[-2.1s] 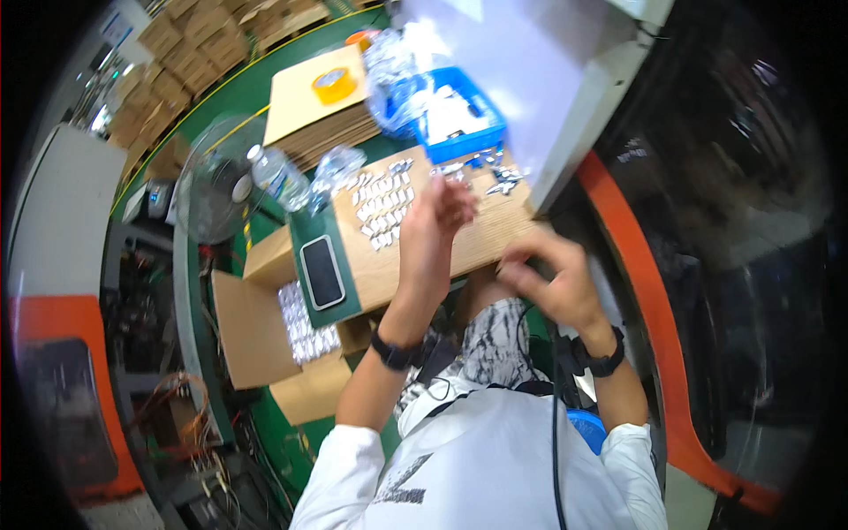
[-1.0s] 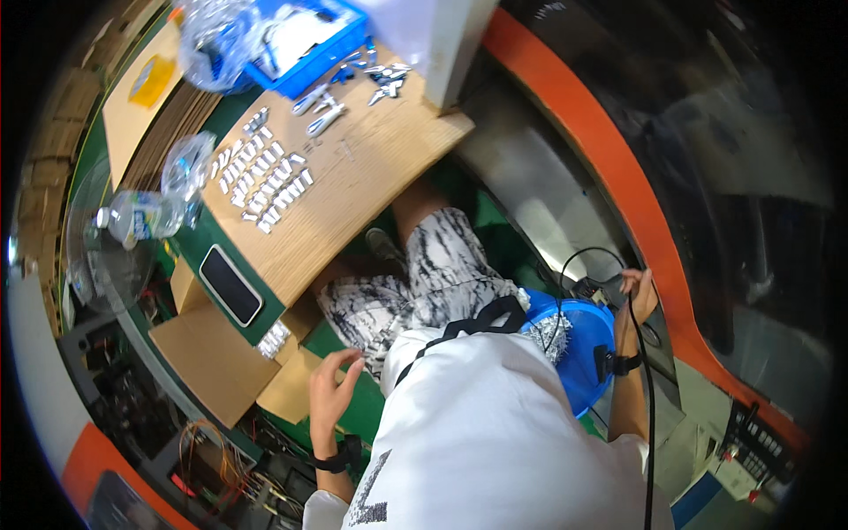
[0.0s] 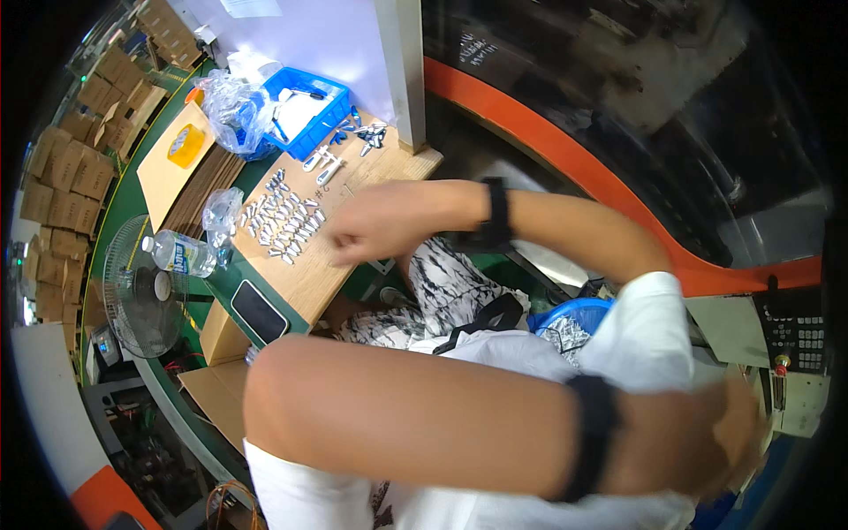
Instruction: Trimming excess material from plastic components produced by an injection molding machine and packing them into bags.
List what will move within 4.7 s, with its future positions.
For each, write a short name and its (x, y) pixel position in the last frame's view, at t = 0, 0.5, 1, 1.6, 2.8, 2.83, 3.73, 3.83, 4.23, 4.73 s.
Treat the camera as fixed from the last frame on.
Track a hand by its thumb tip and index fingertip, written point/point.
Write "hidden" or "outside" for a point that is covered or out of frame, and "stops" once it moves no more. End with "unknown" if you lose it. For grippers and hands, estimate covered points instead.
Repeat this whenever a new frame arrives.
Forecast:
left hand: (722, 402)/(729, 388) (532, 346)/(538, 334) (573, 378)/(572, 358) (564, 392)/(558, 397) (592, 312)/(587, 301) (593, 314)/(587, 302) (562, 347)/(555, 350) (562, 347)/(554, 351) (562, 336)/(553, 341) (531, 328)/(525, 333)
right hand: (338, 262)/(353, 245) (370, 275)/(380, 247) (552, 431)/(547, 433) (604, 289)/(603, 288) (573, 217)/(571, 217) (573, 219)/(571, 218) (539, 406)/(540, 374) (539, 404)/(540, 385) (538, 413)/(556, 384) (495, 393)/(505, 387)

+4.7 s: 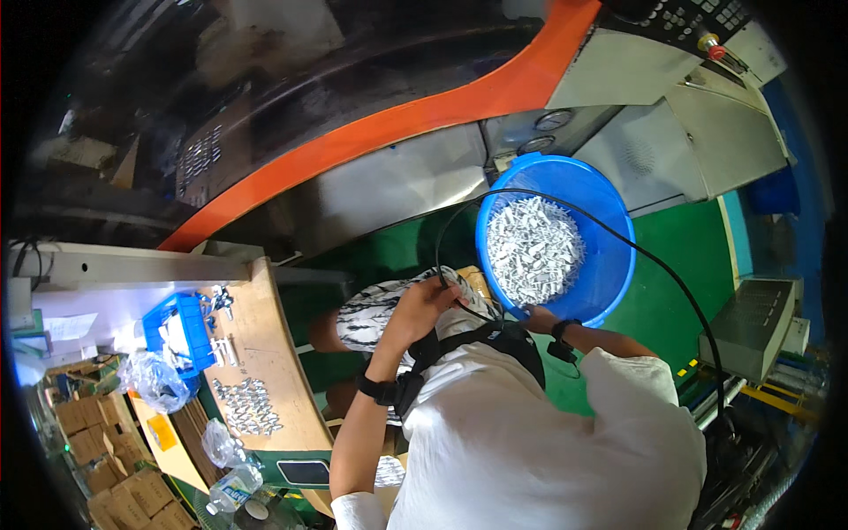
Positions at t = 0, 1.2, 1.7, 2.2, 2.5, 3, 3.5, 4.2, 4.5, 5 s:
white teardrop-shaped plastic half shell: (231, 351) (231, 351) (231, 351) (231, 351) (231, 351) (231, 351) (231, 351) (231, 351) (231, 351) (226, 373)
left hand: (454, 288)/(458, 294) (476, 293)/(452, 244) (131, 388)/(141, 420) outside/(205, 519) (394, 323)/(383, 283) (653, 525)/(677, 481) (691, 466)/(690, 434) (376, 428)/(369, 429) (323, 425)/(315, 423) (320, 431)/(318, 426)
right hand: (518, 323)/(521, 308) (628, 371)/(589, 398) (474, 145)/(366, 69) (438, 269)/(415, 238) (497, 198)/(507, 186) (487, 177)/(487, 163) (487, 216)/(483, 205) (304, 297)/(300, 291) (234, 340)/(222, 335) (213, 349)/(213, 352)

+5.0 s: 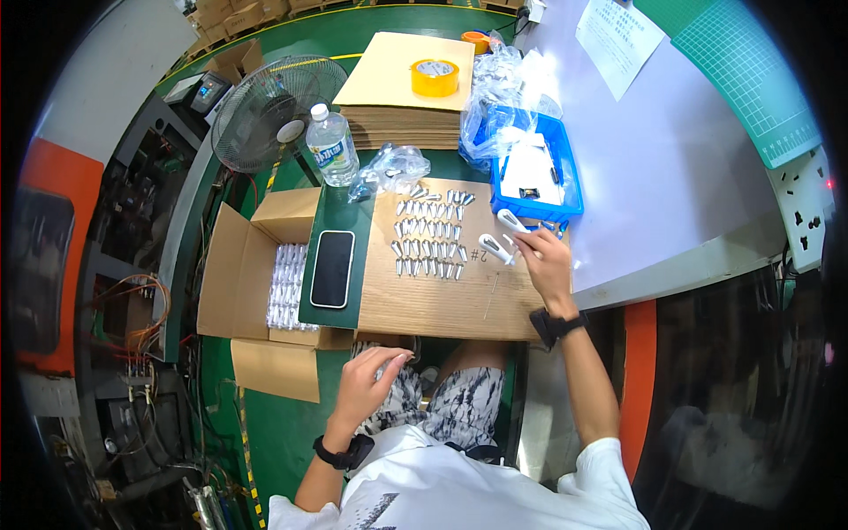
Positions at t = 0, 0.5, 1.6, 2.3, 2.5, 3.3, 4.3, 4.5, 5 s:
white teardrop-shaped plastic half shell: (493, 246) (563, 328) (479, 339) (401, 294) (398, 293) (398, 297) (398, 297) (398, 297) hidden
white teardrop-shaped plastic half shell: (511, 221) (605, 374) (533, 352) (496, 356) (492, 362) (475, 388) (441, 304) stops
white plastic sprue runner: (514, 244) (562, 372) (496, 366) (464, 359) (468, 357) (470, 360) hidden hidden hidden
left hand: (403, 360)/(407, 355) (467, 363)/(474, 361) (469, 366)/(470, 362) (408, 310)/(405, 306) (399, 308)/(379, 298) (458, 377)/(459, 373) (429, 323)/(442, 321) (417, 340)/(427, 330) (397, 309)/(404, 299)
right hand: (523, 243)/(519, 239) (583, 356)/(579, 350) (500, 385)/(508, 377) (468, 368)/(471, 364) (474, 364)/(477, 359) (485, 370)/(491, 367) (530, 524)/(531, 524) (536, 442)/(537, 438) (501, 291)/(500, 285)

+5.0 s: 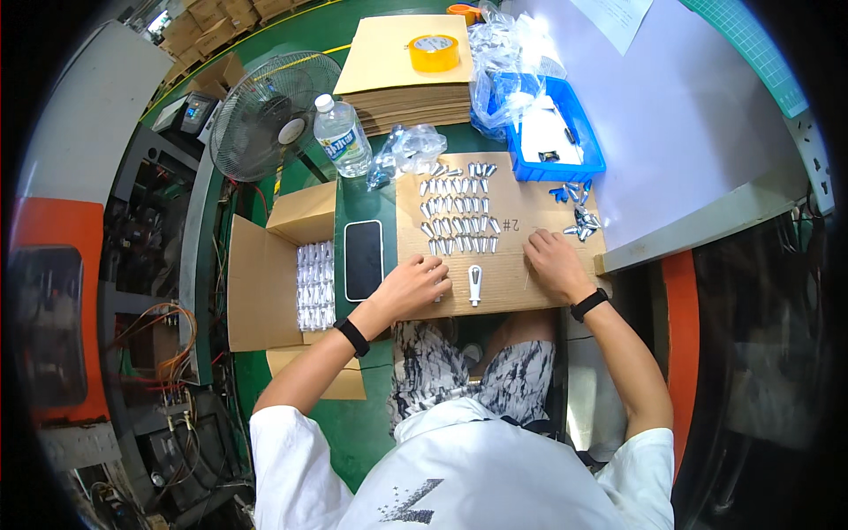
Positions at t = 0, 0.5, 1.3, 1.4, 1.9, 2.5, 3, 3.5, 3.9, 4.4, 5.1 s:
white teardrop-shaped plastic half shell: hidden hidden (501, 404) (499, 415) (491, 423) (496, 416) (503, 415) (505, 416) (513, 417) (518, 423) (510, 429)
thin metal trimming tool: (538, 260) (545, 259) (605, 339) (582, 344) (548, 352) (536, 354) (578, 373) (572, 373) (575, 385) (570, 391) (586, 357)
left hand: (435, 293)/(441, 281) (435, 289)/(435, 282) (504, 379)/(522, 377) (503, 389)/(526, 387) (500, 391)/(525, 398) (494, 382)/(523, 388) (492, 379)/(523, 386) (494, 381)/(524, 388) (498, 382)/(526, 385) (501, 390)/(530, 387) (500, 391)/(530, 393)
right hand: (535, 259)/(533, 253) (542, 267)/(542, 255) (623, 328)/(598, 339) (609, 326)/(585, 339) (570, 325)/(551, 343) (537, 347)/(526, 364) (580, 371)/(570, 366) (570, 375)/(565, 368) (573, 391)/(571, 378) (572, 396)/(573, 382) (590, 359)/(578, 358)

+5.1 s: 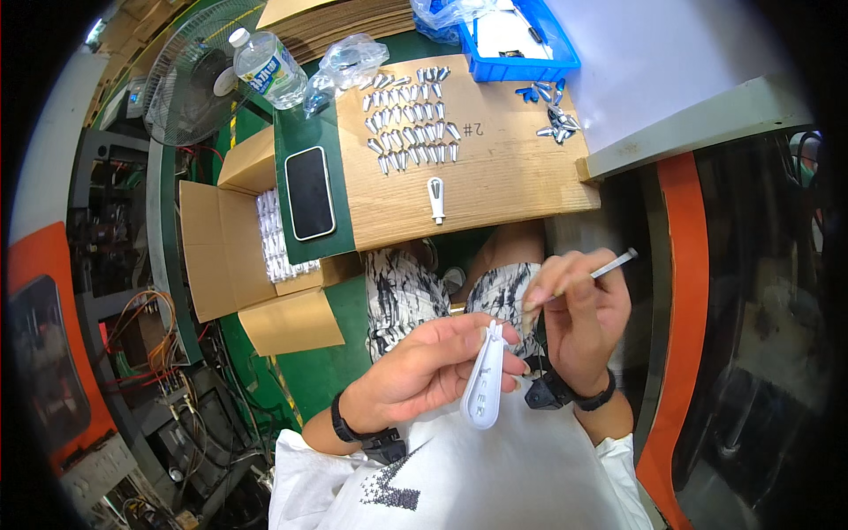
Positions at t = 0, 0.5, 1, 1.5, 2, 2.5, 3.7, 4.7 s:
white teardrop-shaped plastic half shell: (485, 379) (480, 385) (469, 382) (462, 373) (459, 381) (468, 395) (464, 386) (403, 308)
thin metal trimming tool: (578, 281) (529, 276) (515, 275) (513, 274) (510, 290) (563, 335) (564, 338) (522, 195)
left hand: (467, 329)/(508, 329) (466, 337)/(514, 338) (466, 332)/(507, 334) (458, 326)/(499, 328) (454, 332)/(498, 342) (457, 343)/(494, 349) (452, 336)/(487, 342) (385, 288)/(401, 276)
right hand: (583, 284)/(567, 282) (538, 262)/(525, 273) (518, 264)/(505, 274) (513, 269)/(502, 277) (498, 305)/(495, 310) (520, 353)/(526, 340) (504, 350)/(518, 341) (521, 195)/(514, 183)

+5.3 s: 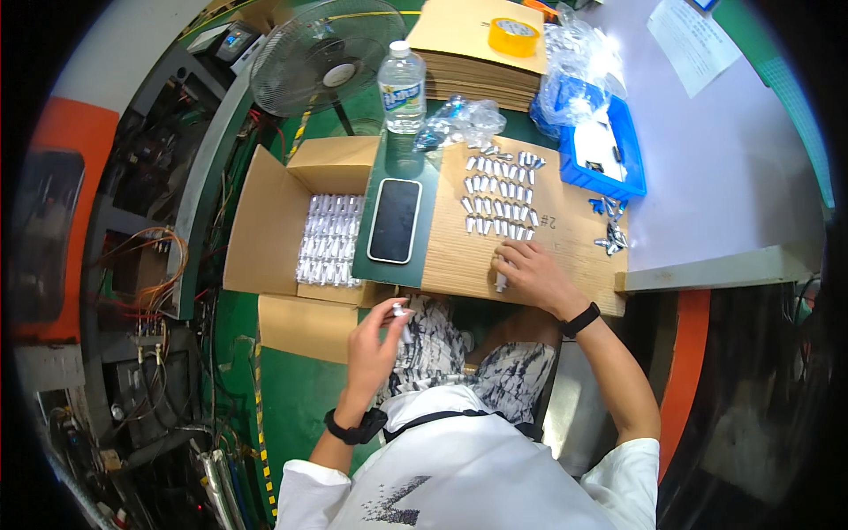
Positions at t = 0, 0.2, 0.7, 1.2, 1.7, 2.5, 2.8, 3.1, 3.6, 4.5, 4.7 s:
white teardrop-shaped plastic half shell: (399, 318) (427, 317) (489, 322) (497, 335) (512, 330) (483, 298) (465, 312) (460, 309) (477, 312) (533, 358) (508, 358)
white teardrop-shaped plastic half shell: (502, 276) (500, 278) (501, 323) (514, 336) (531, 326) (494, 278) (474, 293) (470, 290) (490, 306) (560, 382) (536, 382)
small clear plastic bag: hidden hidden hidden hidden hidden hidden hidden (598, 160) (624, 156) (543, 356) (545, 366)
left hand: (403, 317)/(401, 301) (425, 311)/(425, 292) (486, 331)/(493, 303) (501, 340)/(505, 313) (513, 331)/(523, 306) (487, 307)/(493, 293) (473, 321)/(478, 304) (468, 319)/(472, 303) (479, 317)/(486, 305) (533, 369)/(536, 358) (511, 355)/(518, 347)
right hand: (515, 273)/(507, 262) (512, 275)/(508, 267) (498, 344)/(505, 316) (499, 357)/(507, 329) (503, 352)/(511, 321) (621, 160)/(623, 158) (598, 165)/(607, 162) (595, 154)/(601, 157) (638, 148)/(626, 157) (541, 380)/(536, 374) (543, 383)/(537, 386)

